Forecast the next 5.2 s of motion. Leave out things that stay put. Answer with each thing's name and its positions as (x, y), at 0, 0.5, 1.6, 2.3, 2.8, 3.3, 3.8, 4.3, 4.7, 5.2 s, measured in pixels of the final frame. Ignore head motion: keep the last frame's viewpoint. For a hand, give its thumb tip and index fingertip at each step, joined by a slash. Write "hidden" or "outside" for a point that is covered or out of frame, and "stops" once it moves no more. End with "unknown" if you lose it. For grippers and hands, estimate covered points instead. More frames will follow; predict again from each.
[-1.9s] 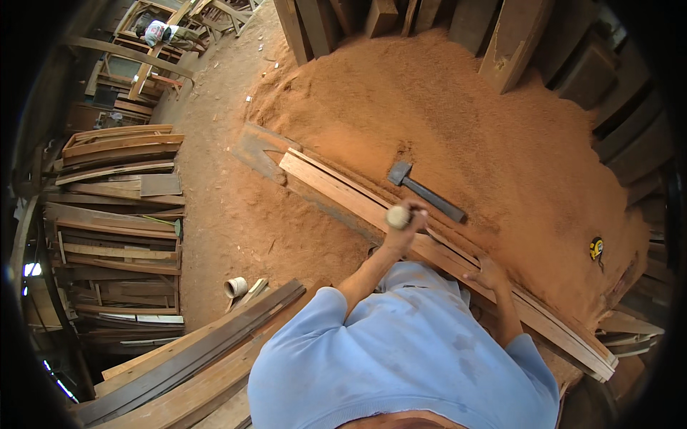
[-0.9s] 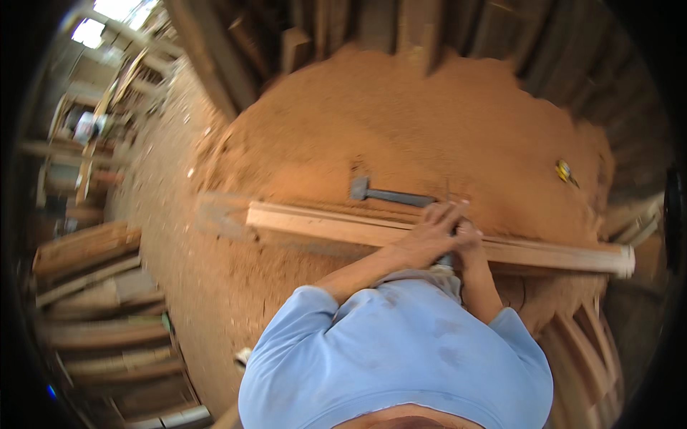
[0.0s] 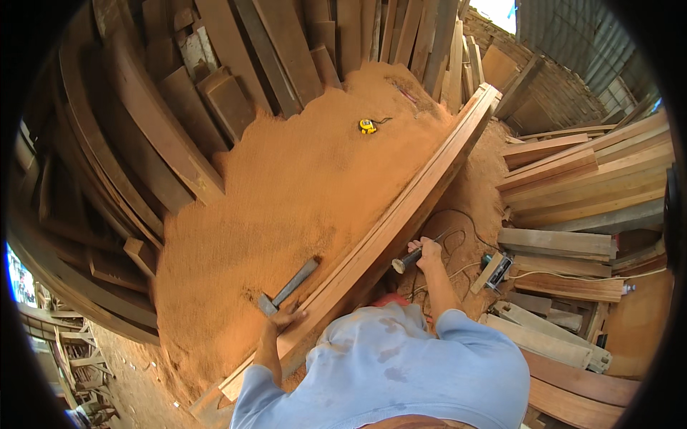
long grooved wooden plank: (363, 261) (363, 261) (358, 275) (373, 295) (382, 290) (383, 292) (387, 297) (391, 298) (385, 293) (372, 286)
chisel with round-ended handle: (419, 253) (437, 211) (375, 217) (391, 226) (391, 225) (388, 226) (392, 227) (390, 229) (387, 225) (389, 222)
left hand: (308, 313)/(297, 301) (307, 318)/(289, 310) (284, 311)/(287, 352) (317, 349)/(331, 362) (321, 353)/(325, 346) (324, 349)/(324, 360) (324, 350)/(336, 345) (327, 350)/(329, 343) (325, 346)/(330, 342) (322, 339)/(326, 331)
right hand: (420, 239)/(421, 239) (438, 196)/(434, 201) (368, 226)/(377, 222) (388, 238)/(390, 230) (395, 237)/(398, 226) (393, 238)/(395, 227) (397, 239)/(399, 228) (397, 239)/(397, 229) (394, 236)/(394, 225) (395, 233)/(397, 223)

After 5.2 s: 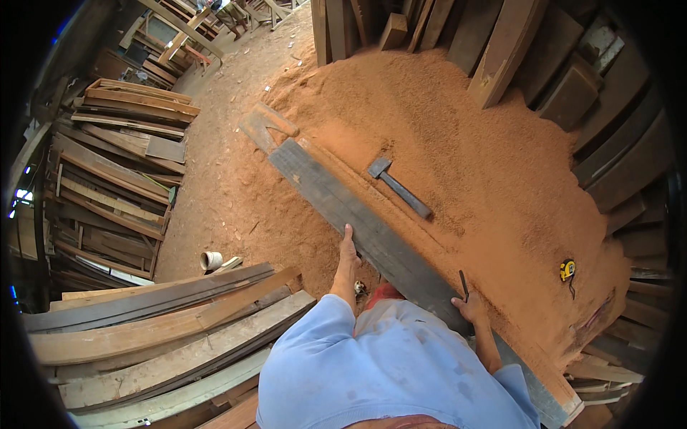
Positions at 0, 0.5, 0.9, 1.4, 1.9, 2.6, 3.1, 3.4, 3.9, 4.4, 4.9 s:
long grooved wooden plank: (408, 272) (436, 268) (457, 288) (466, 304) (488, 326) (492, 347) (507, 335) (501, 331) (507, 338) (507, 343) (513, 354)
chisel with round-ended handle: (467, 296) (490, 288) (496, 287) (449, 366) (480, 373) (479, 371) (499, 362) (500, 359) (496, 361) (492, 363) (494, 368)
left hand: (348, 224)/(358, 227) (387, 226)/(377, 234) (440, 247)/(442, 232) (445, 272)/(453, 255) (476, 313)/(498, 286) (479, 360)/(507, 349) (487, 342)/(522, 332) (502, 321)/(508, 305) (509, 337)/(517, 318) (512, 343)/(519, 321) (503, 357)/(522, 335)
right hand: (454, 301)/(465, 304) (478, 284)/(485, 291) (491, 285)/(489, 295) (465, 360)/(458, 358) (488, 371)/(489, 370) (493, 370)/(488, 369) (506, 357)/(503, 356) (512, 357)/(502, 358) (509, 358)/(499, 362) (504, 361)/(498, 359) (508, 367)/(506, 364)

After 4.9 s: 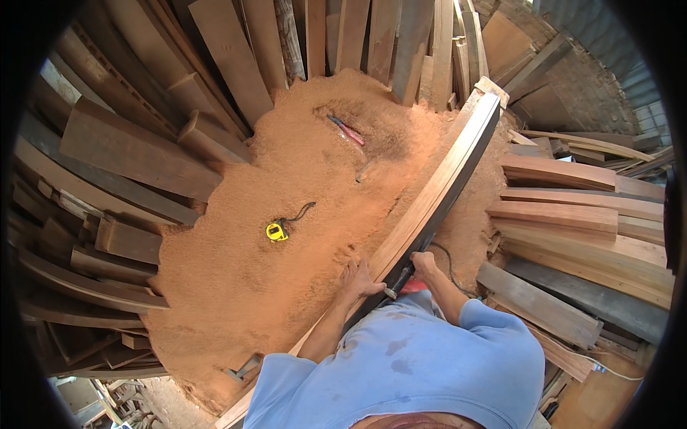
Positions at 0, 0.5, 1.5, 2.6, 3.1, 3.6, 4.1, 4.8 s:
long grooved wooden plank: (386, 263) (395, 267) (324, 356) (283, 386) (280, 391) stops
chisel with round-ended handle: (408, 272) (414, 272) (415, 232) outside outside outside (241, 428) (244, 427)
dark axe-shaped hammer: (246, 368) (246, 368) (246, 368) (246, 368) (243, 371) (249, 360) (212, 401) (257, 390)
left hand: (382, 288)/(361, 260) (389, 298)/(374, 274) (373, 301)/(342, 274) outside outside (237, 428)/outside (237, 422)/(234, 425) (239, 421)/(238, 422)
right hand: (408, 255)/(406, 254) (414, 259)/(410, 260) (405, 211)/(401, 218) (282, 370)/(283, 363) (256, 365)/(251, 355) (262, 354)/(254, 345) (237, 403)/(229, 396) (266, 393)/(260, 384)

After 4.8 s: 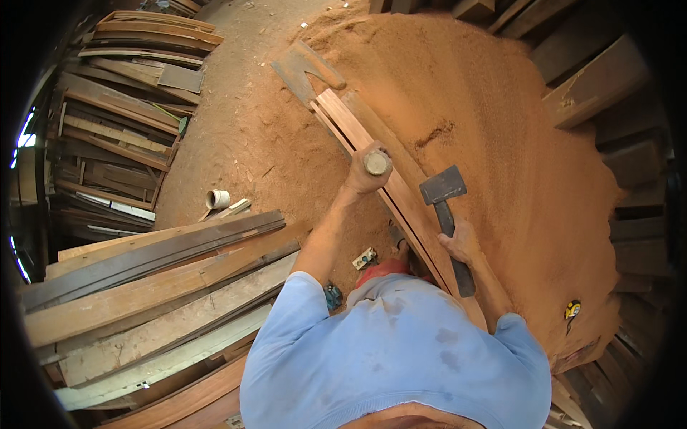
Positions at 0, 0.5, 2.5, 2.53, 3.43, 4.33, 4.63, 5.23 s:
chisel with round-ended handle: (376, 165) (389, 155) (446, 267) (446, 268) (442, 276) (452, 275) (453, 273) (446, 284)
dark axe-shaped hammer: (447, 220) (447, 235) (543, 354) (543, 357) (548, 379) (516, 317) (497, 297) (494, 299)
left hand: (391, 163)/(387, 158) (401, 157)/(400, 153) (469, 268)/(458, 264) (469, 270)/(458, 265) (463, 271)/(453, 271) (469, 271)/(463, 268) (469, 274)/(465, 271) (469, 273)/(467, 265)
right hand: (440, 235)/(448, 223) (437, 251)/(448, 244) (527, 342)/(534, 333) (528, 343)/(535, 335) (531, 363)/(542, 354) (499, 314)/(505, 310) (492, 303)/(501, 296) (493, 299)/(500, 288)

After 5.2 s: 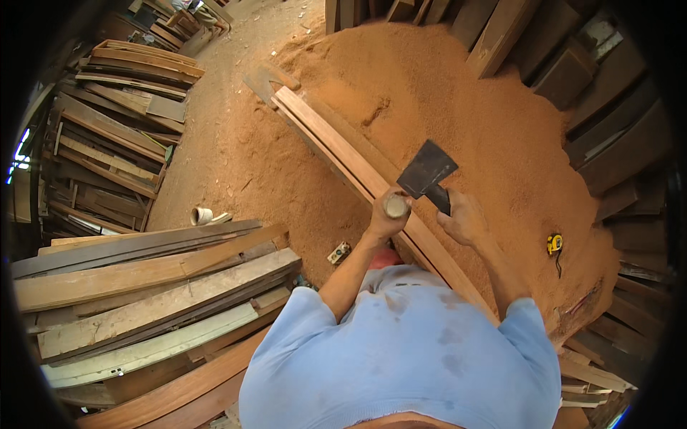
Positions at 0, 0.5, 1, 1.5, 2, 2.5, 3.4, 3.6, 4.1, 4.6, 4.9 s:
chisel with round-ended handle: (395, 207) (395, 199) (411, 199) (410, 195) (415, 194) (410, 200) (400, 209) (404, 218) (372, 167) (362, 167) (368, 178)
dark axe-shaped hammer: (439, 197) (466, 220) (468, 227) stops
left hand: (413, 191)/(410, 184) (391, 212)/(390, 187) (359, 174)/(363, 153) (345, 173)/(366, 174) (346, 168)/(365, 173) (351, 167)/(372, 162) (342, 174)/(367, 163) (345, 174)/(370, 163) (349, 172)/(370, 163) (344, 172)/(367, 162) (351, 167)/(373, 157)
right hand: (441, 203)/(446, 194) (459, 219)/(465, 218) (414, 185)/(416, 176) (412, 188)/(415, 189) (417, 188)/(420, 190) (418, 210)/(417, 215) (419, 209)/(417, 221) (431, 218)/(426, 230) (379, 155)/(382, 167) (375, 157)/(375, 166) (390, 153)/(390, 161)

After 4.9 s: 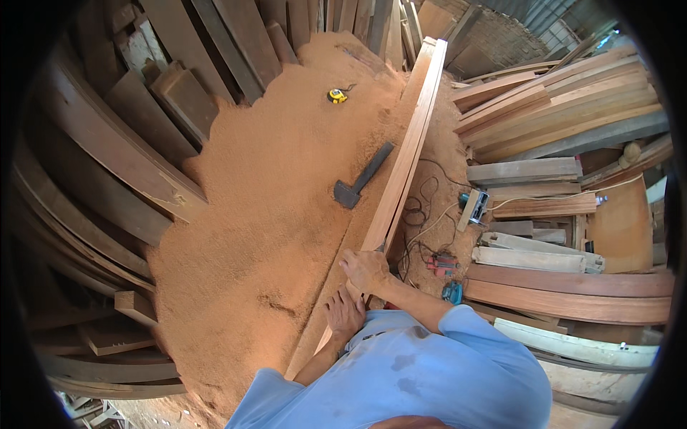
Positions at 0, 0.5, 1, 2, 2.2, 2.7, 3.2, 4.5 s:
chisel with round-ended handle: (378, 273) (386, 276) (403, 201) (398, 214) (405, 204) (391, 239) (405, 207) (402, 199)
right hand: (344, 264)/(351, 262) (369, 263)/(369, 253) (406, 173)/(405, 169) (395, 207)/(393, 202) (407, 174)/(408, 170) (387, 233)/(386, 223) (406, 175)/(408, 170) (400, 172)/(403, 166)

